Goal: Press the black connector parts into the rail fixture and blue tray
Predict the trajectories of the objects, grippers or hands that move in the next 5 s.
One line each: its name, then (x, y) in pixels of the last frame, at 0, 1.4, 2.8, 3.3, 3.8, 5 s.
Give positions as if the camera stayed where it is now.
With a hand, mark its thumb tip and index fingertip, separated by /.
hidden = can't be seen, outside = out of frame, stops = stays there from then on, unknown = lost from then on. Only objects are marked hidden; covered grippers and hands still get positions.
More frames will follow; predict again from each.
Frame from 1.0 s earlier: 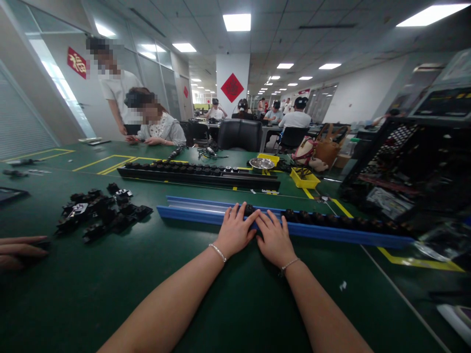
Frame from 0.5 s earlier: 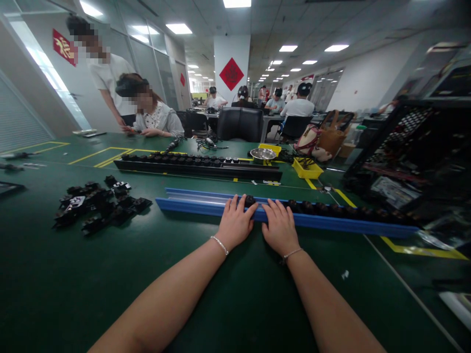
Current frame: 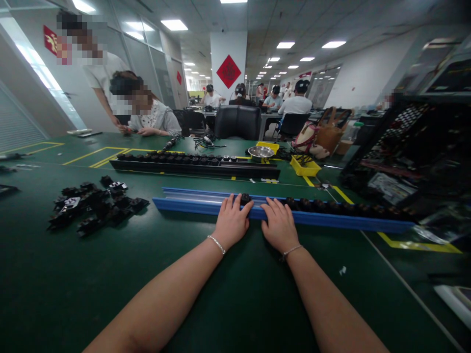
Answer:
black connector module: (245, 199) (240, 199) (226, 197) (225, 197) (218, 196) (206, 195)
left hand: (247, 218)/(253, 202) (243, 217)/(248, 201) (238, 209)/(234, 200) (238, 208)/(235, 197) (230, 205)/(227, 196) (213, 199)/(216, 195)
right hand: (265, 219)/(261, 207) (282, 215)/(272, 210) (291, 213)/(289, 209) (269, 221)/(263, 202) stops

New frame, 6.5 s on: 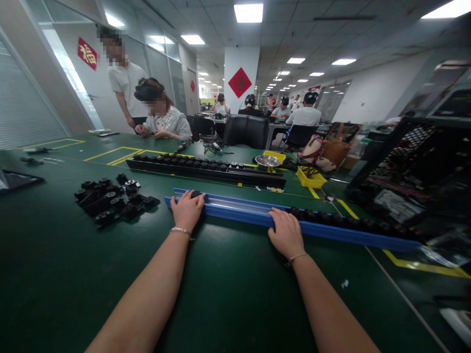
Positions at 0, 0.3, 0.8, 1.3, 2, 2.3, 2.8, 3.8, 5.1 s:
black connector module: (196, 194) (194, 194) (186, 194) (179, 193) (173, 190) (172, 191) (154, 192) (127, 196) hidden
left hand: (201, 198)/(205, 196) (199, 198)/(203, 195) (192, 195)/(195, 193) (186, 193)/(186, 192) (180, 191)/(182, 191) (180, 190)/(182, 191) (162, 190)/(163, 191) (133, 197)/(120, 189) (229, 205)/(228, 197)
right hand: (273, 226)/(268, 214) (273, 226)/(268, 214) (274, 226)/(269, 214) (274, 227)/(269, 214) (275, 226)/(269, 214) (275, 226)/(269, 215) (275, 225)/(269, 215) (275, 225)/(269, 214) (288, 217)/(287, 208)

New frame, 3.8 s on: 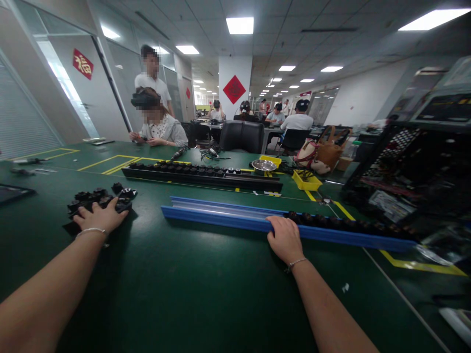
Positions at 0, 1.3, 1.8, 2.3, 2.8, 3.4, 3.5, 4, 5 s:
black connector module: (292, 216) (289, 215) (284, 216) (281, 216) (277, 215) (272, 214) (272, 214) (267, 214) (259, 213)
left hand: (128, 206)/(115, 199) (226, 211)/(225, 203) (225, 212)/(225, 204) unknown
right hand: (273, 230)/(266, 219) (285, 222)/(284, 213) (282, 222)/(281, 212) (280, 223)/(279, 211) (277, 225)/(280, 209) (275, 226)/(277, 213) (275, 227)/(276, 213) (272, 228)/(271, 212) (267, 231)/(264, 212)

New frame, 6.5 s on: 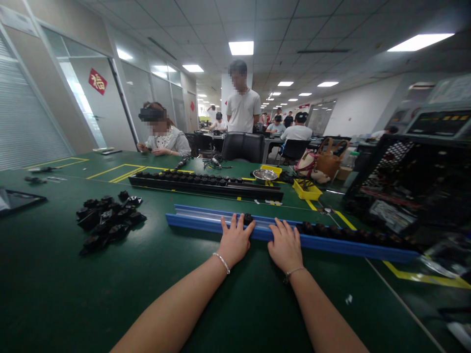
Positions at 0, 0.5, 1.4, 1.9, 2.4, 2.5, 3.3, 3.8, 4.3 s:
black connector module: (247, 220) (245, 219) (243, 219) (235, 217) (235, 216) (233, 216) (225, 215) (222, 214) (216, 213)
left hand: (249, 240)/(255, 222) (248, 239)/(253, 221) (246, 238)/(251, 221) (240, 235)/(244, 220) (246, 234)/(243, 217) (248, 233)/(242, 217) (236, 224)/(233, 217) (231, 222)/(229, 216) (225, 220)/(223, 215)

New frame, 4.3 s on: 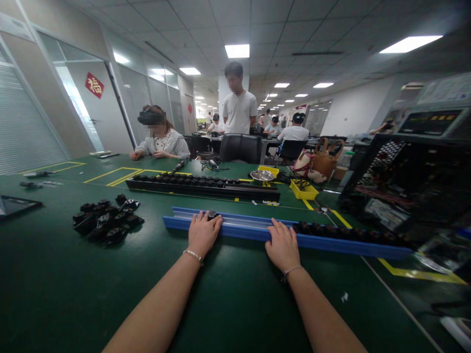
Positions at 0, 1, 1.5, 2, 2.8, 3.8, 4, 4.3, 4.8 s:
black connector module: (213, 215) (209, 214) (205, 214) (202, 213) (197, 213) (193, 212) (192, 212) (189, 212) (186, 211)
left hand: (222, 221)/(220, 216) (216, 220)/(216, 216) (212, 219)/(213, 216) (208, 218)/(210, 215) (203, 217)/(206, 216) (197, 216)/(201, 215) (197, 215)/(199, 215) (195, 214)/(196, 215) (192, 213)/(193, 215)

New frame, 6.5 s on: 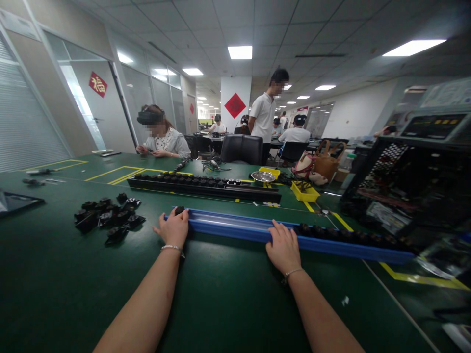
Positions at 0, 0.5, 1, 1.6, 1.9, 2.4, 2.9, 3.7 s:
black connector module: (180, 211) (177, 210) (176, 210) (173, 210) (172, 210) (171, 209) (169, 209) (160, 208)
left hand: (185, 210)/(184, 211) (183, 210)/(187, 212) (181, 210)/(185, 212) (179, 210)/(182, 213) (178, 209)/(180, 212) (178, 208)/(180, 214) (176, 208)/(176, 212) (167, 207)/(165, 211)

